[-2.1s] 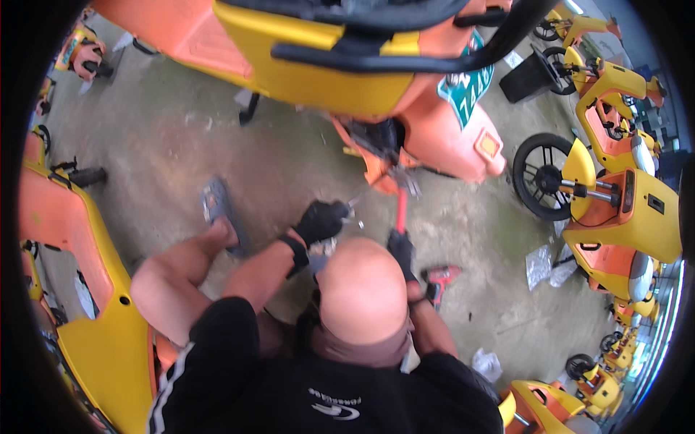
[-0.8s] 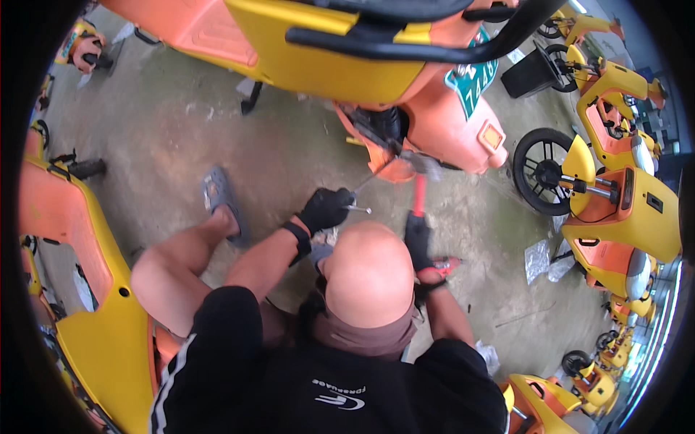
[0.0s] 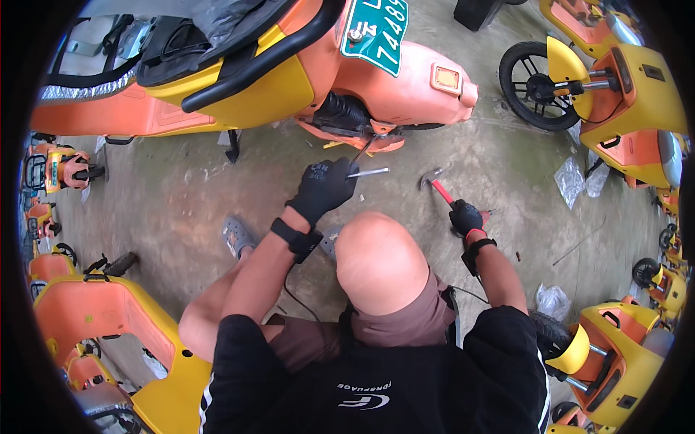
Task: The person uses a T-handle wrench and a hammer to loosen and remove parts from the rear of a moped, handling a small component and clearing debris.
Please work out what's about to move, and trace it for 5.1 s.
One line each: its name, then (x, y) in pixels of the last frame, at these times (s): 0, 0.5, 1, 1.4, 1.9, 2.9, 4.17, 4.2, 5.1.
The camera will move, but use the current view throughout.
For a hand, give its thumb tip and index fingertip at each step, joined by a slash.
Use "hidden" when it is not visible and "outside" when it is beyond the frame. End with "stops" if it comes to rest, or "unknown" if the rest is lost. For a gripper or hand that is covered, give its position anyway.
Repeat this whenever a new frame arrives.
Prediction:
red-handled claw hammer: (446, 196) (436, 202) (436, 212) (411, 197) (408, 207) stops
metal T-handle wrench: (359, 156) (280, 194) (289, 203) (294, 201) (327, 192) (311, 190) (325, 194) (325, 194) (300, 198)
orange plastic swingarm cover: (350, 139) (350, 139) (350, 139) (350, 139) (327, 129) (351, 130) (348, 132) stops
left hand: (353, 171)/(345, 173) (240, 218)/(236, 230) (280, 213)/(287, 218) (286, 211)/(285, 210) (325, 210)/(323, 209) (306, 204)/(305, 205) (324, 205)/(325, 203) (324, 206)/(324, 203) (281, 211)/(290, 208)
right hand: (454, 212)/(459, 208) (438, 222)/(444, 220) (437, 225)/(437, 232) (415, 223)/(419, 208) (323, 141)/(323, 136) (380, 152)/(383, 130) (374, 155)/(372, 127) (373, 155)/(371, 128) (361, 148)/(364, 137)

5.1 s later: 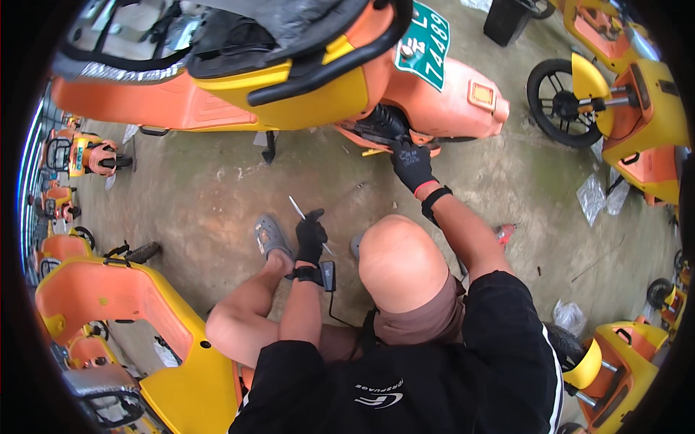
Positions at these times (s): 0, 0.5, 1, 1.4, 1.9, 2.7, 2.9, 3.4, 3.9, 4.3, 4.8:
orange plastic swingarm cover: (380, 145) (380, 148) (381, 152) (378, 153) (391, 147) (385, 154) (393, 158) (391, 158) (387, 153) (390, 153) (431, 129)
left hand: (314, 215)/(324, 212) (306, 229)/(309, 228) (330, 253)/(335, 250) (347, 260)/(342, 259) (362, 246)/(362, 250) (353, 141)/(351, 136) (352, 139)/(355, 134) (351, 136)/(345, 131) (370, 167)/(369, 146) (367, 173)/(366, 164) (408, 164)/(400, 153)
right hand: (396, 160)/(399, 149) (399, 161)/(399, 150) (415, 168)/(428, 155) (417, 162)/(424, 156) (422, 161)/(427, 155) (418, 154)/(413, 154) (418, 164)/(416, 158) (425, 154)/(424, 147) (426, 157)/(429, 151) (428, 150)/(428, 151) (470, 140)/(469, 146)

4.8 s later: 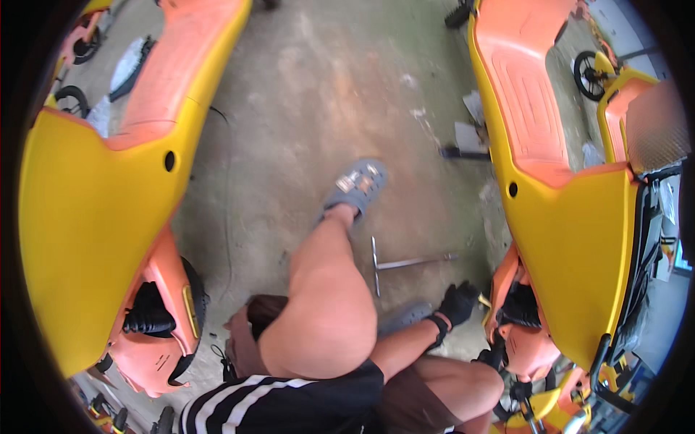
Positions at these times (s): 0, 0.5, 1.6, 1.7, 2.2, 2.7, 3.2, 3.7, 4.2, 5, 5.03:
red-handled claw hammer: (431, 348) (431, 348) (431, 348) (431, 348) (431, 348) (431, 348) (431, 348) (431, 348) (430, 350) (511, 364) (513, 364)
orange plastic swingarm cover: (498, 296) (501, 271) (492, 284) (490, 282) (483, 274) (486, 278) (485, 277) (484, 277) (477, 275) (484, 283) (484, 281)
left hand: (472, 297)/(480, 285) (469, 294)/(478, 287) (498, 246)/(505, 239) (496, 244)/(504, 238) (495, 248)/(498, 239) (481, 268)/(483, 257) (497, 237)/(507, 223) (500, 245)/(509, 230) (487, 241)/(488, 239) (489, 254)/(494, 247) (487, 253)/(493, 246)
right hand: (502, 343)/(496, 340) (501, 286)/(517, 277) (488, 329)/(503, 326) (485, 324)/(495, 321) (480, 315)/(491, 311) (478, 311)/(481, 308) (482, 311)/(486, 308) (424, 351)/(429, 352) (417, 347)/(416, 350) (491, 354)/(479, 347) (493, 355)/(481, 347)

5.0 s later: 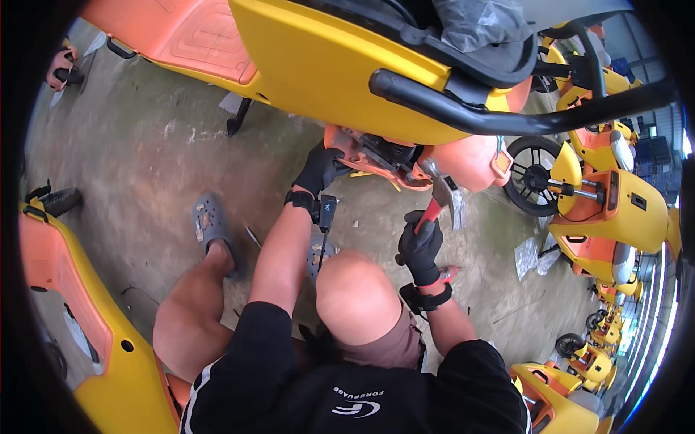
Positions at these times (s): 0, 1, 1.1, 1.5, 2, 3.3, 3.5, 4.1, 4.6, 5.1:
red-handled claw hammer: (429, 216) (436, 258) (448, 259) (458, 224) (421, 212) (422, 266) stops
metal T-handle wrench: (261, 241) (261, 241) (261, 241) (261, 241) (261, 241) (306, 224) (304, 221) (292, 232) (308, 234) (342, 218)
orange plastic swingarm cover: (372, 167) (375, 166) (379, 170) (384, 171) (377, 169) (389, 173) stops
left hand: (340, 152)/(343, 141) (405, 172)/(404, 177) (409, 189)/(405, 192) (400, 192)/(403, 190) (400, 205)/(403, 196) (267, 249)/(273, 236) (265, 254)/(277, 239) (268, 273)/(273, 268) (272, 265)/(285, 254) (290, 203)/(290, 205)
right hand: (425, 217)/(410, 221) (416, 264)/(416, 257) (425, 264)/(424, 254) (440, 235)/(433, 230) (415, 224)/(409, 228) (396, 272)/(409, 260) (390, 269)/(403, 257) (372, 265)/(391, 253) stops

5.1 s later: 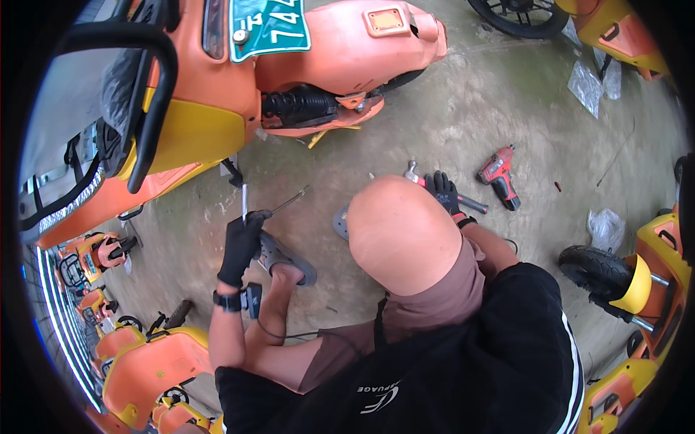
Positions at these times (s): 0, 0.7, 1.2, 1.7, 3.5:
metal T-handle wrench: (277, 209) (290, 152) (283, 115) (336, 150) (344, 141)
left hand: (262, 218)/(270, 217) (276, 159)/(283, 154) (318, 123)/(317, 117) (375, 166)/(371, 152) (373, 155)/(366, 137)
right hand: (419, 201)/(432, 176) (421, 197)/(427, 175) (429, 202)/(432, 185) (422, 131)/(419, 120) unknown

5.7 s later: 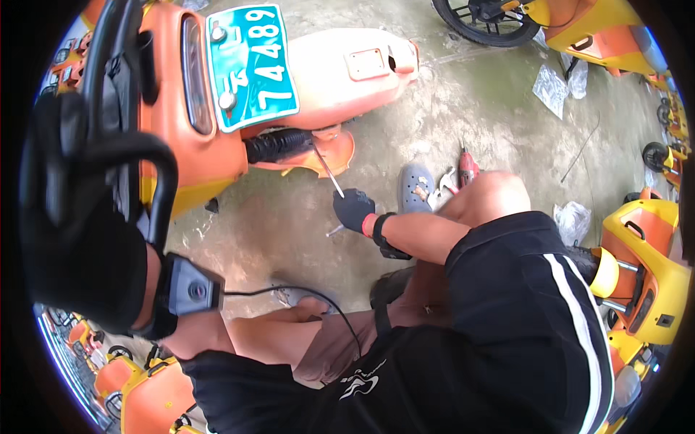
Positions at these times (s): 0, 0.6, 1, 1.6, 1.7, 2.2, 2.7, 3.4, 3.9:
metal T-handle wrench: (329, 174) (327, 182) (324, 162) (324, 171) (331, 170) (335, 169) (351, 197) (303, 155) (302, 174)
right hand: (338, 194)/(344, 202) (333, 200)/(335, 209) (338, 179)/(333, 185) (324, 189)/(315, 198) (329, 193)/(320, 198) (352, 190)/(354, 190) (381, 211)/(380, 210) (319, 160)/(322, 151) (310, 196)/(315, 204)

